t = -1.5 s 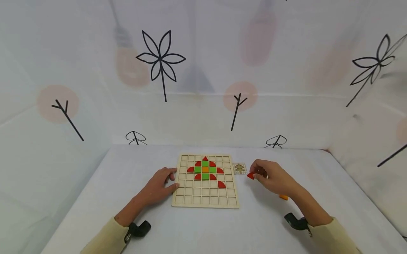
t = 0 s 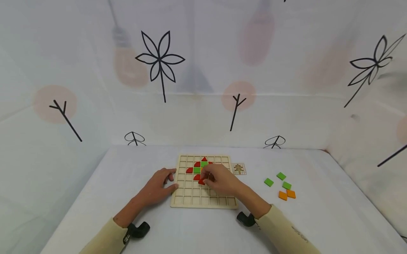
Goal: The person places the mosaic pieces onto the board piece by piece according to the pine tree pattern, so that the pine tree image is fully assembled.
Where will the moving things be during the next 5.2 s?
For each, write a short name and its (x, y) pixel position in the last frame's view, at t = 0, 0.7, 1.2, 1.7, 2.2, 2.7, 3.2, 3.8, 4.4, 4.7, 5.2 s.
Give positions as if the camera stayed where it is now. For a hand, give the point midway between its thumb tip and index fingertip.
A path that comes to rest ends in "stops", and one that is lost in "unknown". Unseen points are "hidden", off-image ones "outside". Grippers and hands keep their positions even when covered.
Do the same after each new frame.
red quarter-circle mosaic tile: (202, 181) (191, 184) stops
right hand: (208, 181) (196, 183) (193, 183) (194, 184) (201, 182) (216, 181) (235, 183) (258, 184) (274, 182) (275, 184) (276, 186)

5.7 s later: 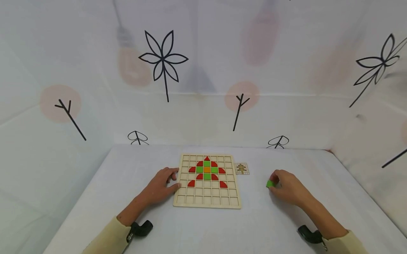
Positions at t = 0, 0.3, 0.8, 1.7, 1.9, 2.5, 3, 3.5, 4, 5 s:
green square mosaic tile: (270, 184) (270, 183) (257, 182) (232, 181) (226, 180) (207, 180) (201, 184) stops
right hand: (277, 187) (276, 186) (264, 183) (237, 182) (231, 182) (213, 182) (206, 183) (205, 183) (205, 183) (234, 183)

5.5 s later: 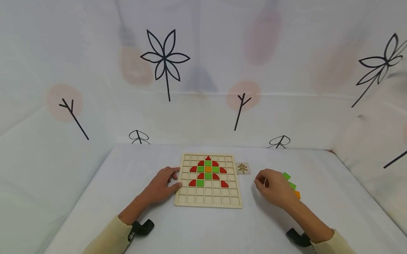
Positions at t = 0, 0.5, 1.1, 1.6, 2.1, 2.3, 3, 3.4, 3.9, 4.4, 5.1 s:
orange square mosaic tile: (298, 194) (296, 194) (295, 193) (296, 193) (297, 195) (297, 195) (289, 189) (268, 189) (247, 187) (232, 184) (212, 181)
right hand: (262, 183) (289, 189) (299, 194) (301, 195) (303, 196) (303, 196) (295, 190) (273, 189) (252, 188) (238, 184) (217, 180)

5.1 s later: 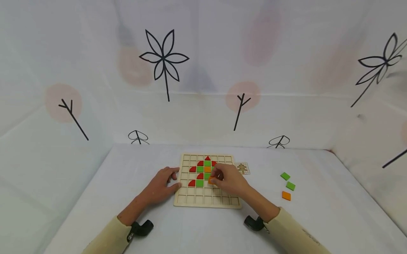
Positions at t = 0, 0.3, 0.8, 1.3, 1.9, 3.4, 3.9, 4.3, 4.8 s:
right hand: (217, 180) (213, 183) (214, 183) (214, 184) (213, 184) (257, 181) (273, 173) (284, 169) (292, 173)

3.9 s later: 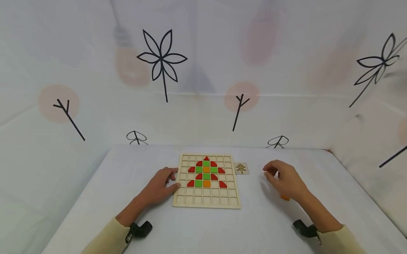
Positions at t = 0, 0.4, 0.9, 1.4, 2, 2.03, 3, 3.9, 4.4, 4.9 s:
green square mosaic tile: (283, 176) (283, 176) (283, 177) (283, 176) (283, 176) (283, 176) (274, 173) (250, 178) (233, 182) (220, 183)
right hand: (271, 173) (282, 170) (290, 173) (292, 177) (292, 178) (292, 177) (282, 172) (258, 176) (241, 181) (227, 182)

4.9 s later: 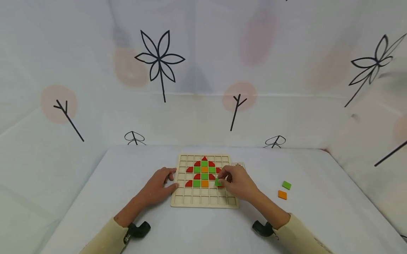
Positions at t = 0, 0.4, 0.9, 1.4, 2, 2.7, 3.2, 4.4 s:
right hand: (224, 182) (218, 182) (218, 183) (218, 184) (227, 185) (254, 184) (280, 181) (295, 186)

